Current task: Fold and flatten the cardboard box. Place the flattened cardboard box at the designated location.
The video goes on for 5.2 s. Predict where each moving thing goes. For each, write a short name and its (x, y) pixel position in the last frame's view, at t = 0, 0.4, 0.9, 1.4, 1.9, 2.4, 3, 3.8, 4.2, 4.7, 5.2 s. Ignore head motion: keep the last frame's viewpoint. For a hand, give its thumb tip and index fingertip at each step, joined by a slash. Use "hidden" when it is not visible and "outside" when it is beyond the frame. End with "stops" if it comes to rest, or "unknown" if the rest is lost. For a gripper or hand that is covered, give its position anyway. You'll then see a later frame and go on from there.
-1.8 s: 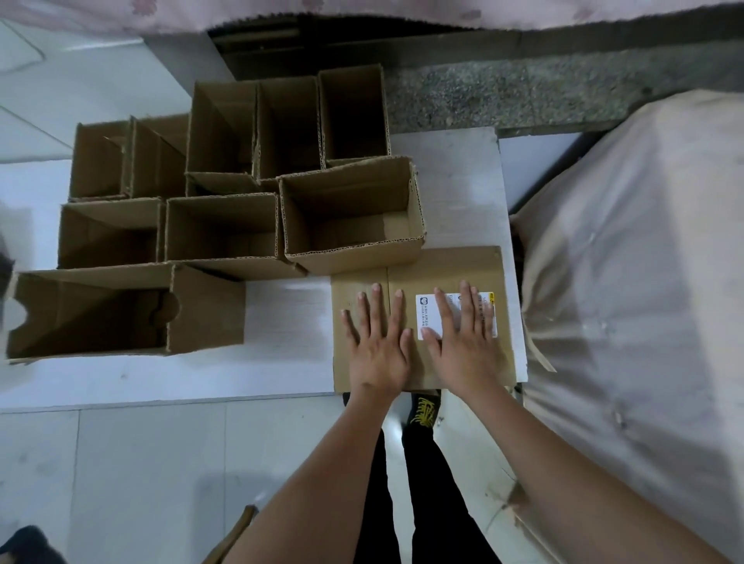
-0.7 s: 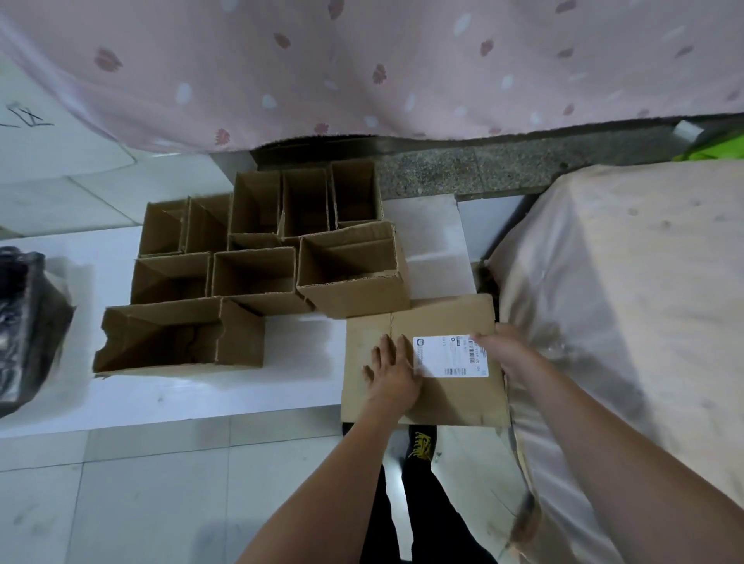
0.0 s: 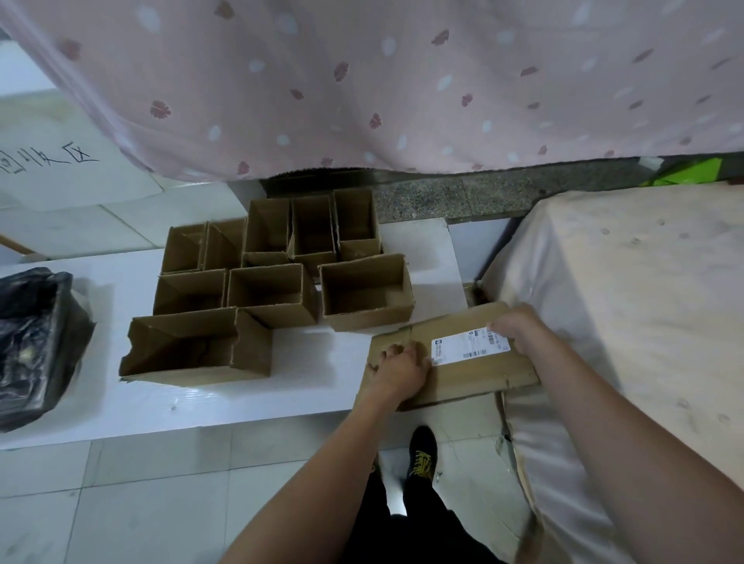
flattened cardboard box with white label: (448, 356) (524, 328) (559, 247) (451, 267) (351, 295) (230, 389) (93, 475) outside (8, 304) (63, 292) (97, 293)
left hand: (428, 357)/(415, 349) (457, 351)/(437, 341) (485, 281)/(471, 278) (393, 285)/(369, 269) (305, 331)/(263, 318) (183, 441)/(130, 438) (26, 545)/outside outside outside (27, 316)/(21, 302) (72, 314)/(86, 316)
right hand: (494, 327)/(507, 322) (585, 298)/(605, 294) (613, 279)/(639, 285) (528, 257)/(543, 248) (394, 295)/(432, 254) (263, 379)/(303, 316) (124, 472)/(166, 391) (8, 336)/(51, 291) (20, 301)/(59, 265) (51, 294)/(72, 264) (69, 273)/(92, 250)

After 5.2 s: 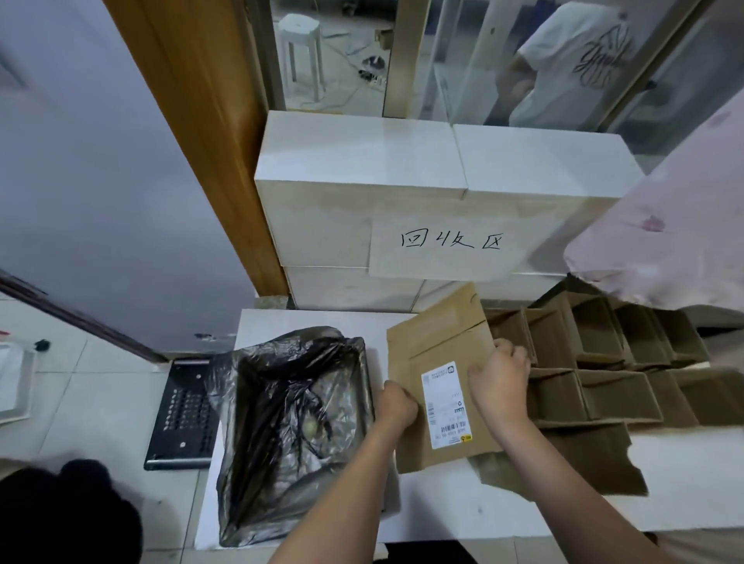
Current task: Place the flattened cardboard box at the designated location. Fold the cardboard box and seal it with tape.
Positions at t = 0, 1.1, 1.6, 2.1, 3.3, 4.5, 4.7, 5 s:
flattened cardboard box with white label: (445, 379) (406, 367) (405, 368) (407, 376) stops
left hand: (404, 396)/(402, 396) (392, 362)/(359, 358) (385, 394)/(375, 356) (399, 384)/(387, 356) (445, 415)/(422, 395) (637, 515)/(600, 484) (594, 520)/(562, 496) (558, 497)/(528, 492)
right hand: (480, 370)/(496, 346) (420, 378)/(456, 351) (419, 384)/(448, 356) (408, 384)/(426, 356) (482, 421)/(486, 400) (702, 519)/(696, 510) (688, 509)/(685, 507) (658, 480)/(657, 481)

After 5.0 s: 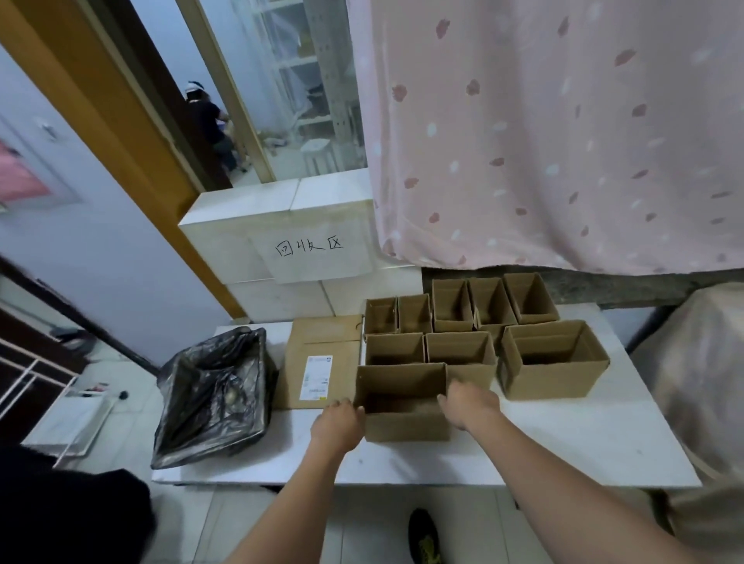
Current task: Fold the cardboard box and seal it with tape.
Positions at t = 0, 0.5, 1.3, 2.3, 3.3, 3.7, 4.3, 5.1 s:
long cardboard box with notched ends: (402, 401) (405, 401) (465, 408) (602, 423) (602, 421) (607, 421) (603, 416) (600, 416)
crumpled clear tape: hidden hidden hidden hidden (659, 407) (658, 407) (649, 392) (647, 391)
left hand: (358, 406)/(350, 411) (362, 394)/(361, 398) (428, 426)/(430, 422) (565, 445)/(562, 436) (657, 431)/(624, 380) (663, 439)/(624, 382) (658, 432)/(617, 376) (654, 431)/(610, 378)
right hand: (440, 391)/(451, 398) (446, 399)/(448, 402) (527, 415)/(528, 420) (720, 471)/(688, 380) (663, 423)/(651, 395) (651, 417)/(652, 400) (640, 392)/(644, 392) (638, 397)/(646, 396)

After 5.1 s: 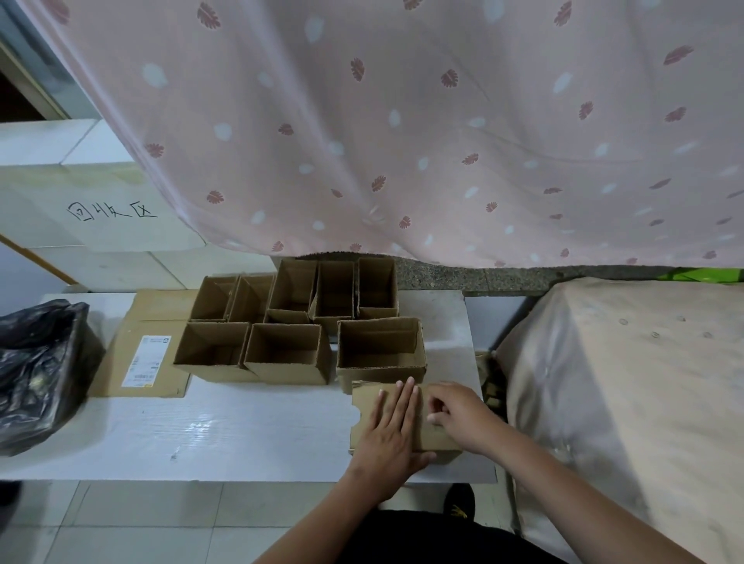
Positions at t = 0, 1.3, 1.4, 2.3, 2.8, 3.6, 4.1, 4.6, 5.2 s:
long cardboard box with notched ends: (409, 420) (440, 418) (446, 414) (427, 417) stops
crumpled clear tape: (435, 407) (463, 394) (472, 393) (450, 415) (426, 421) (435, 414) (445, 405) (439, 408) (435, 414)
left hand: (434, 448)/(412, 388) (446, 453)/(435, 384) (438, 451)/(425, 383) (429, 435)/(405, 381) (426, 435)/(400, 397) (430, 432)/(406, 386) (428, 431)/(408, 385) (427, 433)/(407, 391) (427, 429)/(409, 384)
right hand: (427, 413)/(432, 413) (465, 388)/(464, 380) (476, 380)/(467, 374) (446, 412)/(437, 408) (435, 418)/(423, 415) (429, 415)/(442, 419) (438, 407)/(430, 383) (440, 408)/(446, 409) (430, 411)/(429, 409)

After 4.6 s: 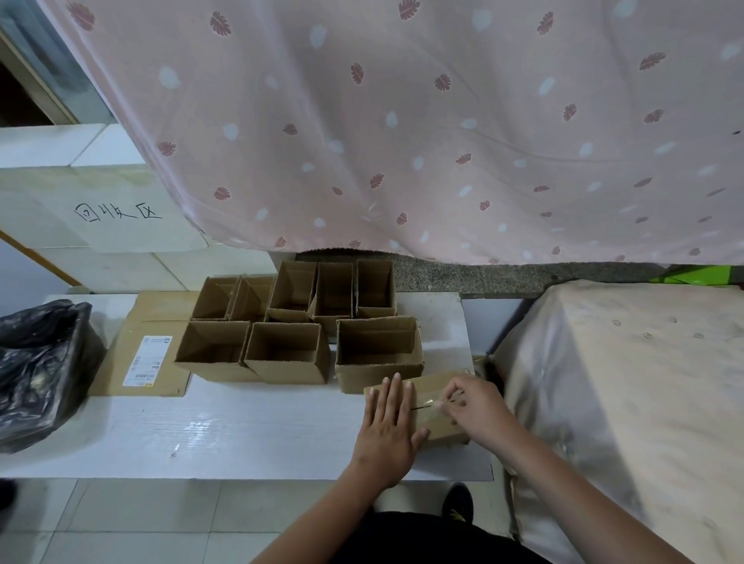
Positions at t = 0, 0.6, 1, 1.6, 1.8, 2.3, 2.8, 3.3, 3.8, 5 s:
crumpled clear tape: (435, 402) (431, 409) (430, 408) (429, 411) (440, 407) (461, 408) (450, 410) (455, 417) (476, 383) (496, 393)
right hand: (436, 402)/(442, 403) (426, 406)/(425, 404) (434, 406)/(431, 411) (439, 404)/(431, 397) (435, 392)/(437, 395) (457, 403)/(459, 409) (448, 405)/(438, 411) (458, 426)/(451, 415) (470, 389)/(481, 380) (504, 391)/(505, 391)

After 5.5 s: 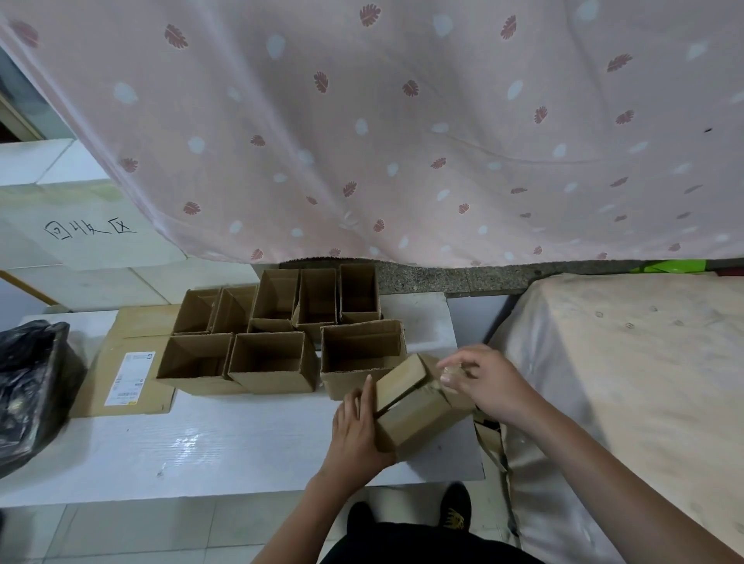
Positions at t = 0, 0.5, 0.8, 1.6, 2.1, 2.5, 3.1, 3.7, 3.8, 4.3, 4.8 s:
long cardboard box with notched ends: (416, 409) (405, 412) (409, 405) (406, 400) (406, 401) (404, 402) (403, 401) (411, 411) stops
crumpled clear tape: (446, 376) (431, 398) (409, 398) (406, 402) (412, 401) (413, 395) (411, 384) (397, 391) (382, 390) (258, 410) (83, 440)
left hand: (404, 454)/(369, 376) (382, 455)/(348, 393) (387, 435)/(353, 375) (411, 416)/(381, 373) (411, 416)/(381, 371) (411, 418)/(381, 370) (410, 419)/(380, 369) (345, 390)/(327, 354) (324, 387)/(307, 354) (194, 451)/(162, 433) (9, 513)/outside
right hand: (439, 378)/(434, 369) (424, 406)/(424, 391) (402, 416)/(393, 387) (398, 405)/(395, 389) (403, 411)/(408, 393) (401, 406)/(407, 394) (401, 382)/(408, 366) (381, 399)/(387, 379) (367, 396)/(365, 380) (251, 423)/(250, 399) (69, 455)/(71, 430)

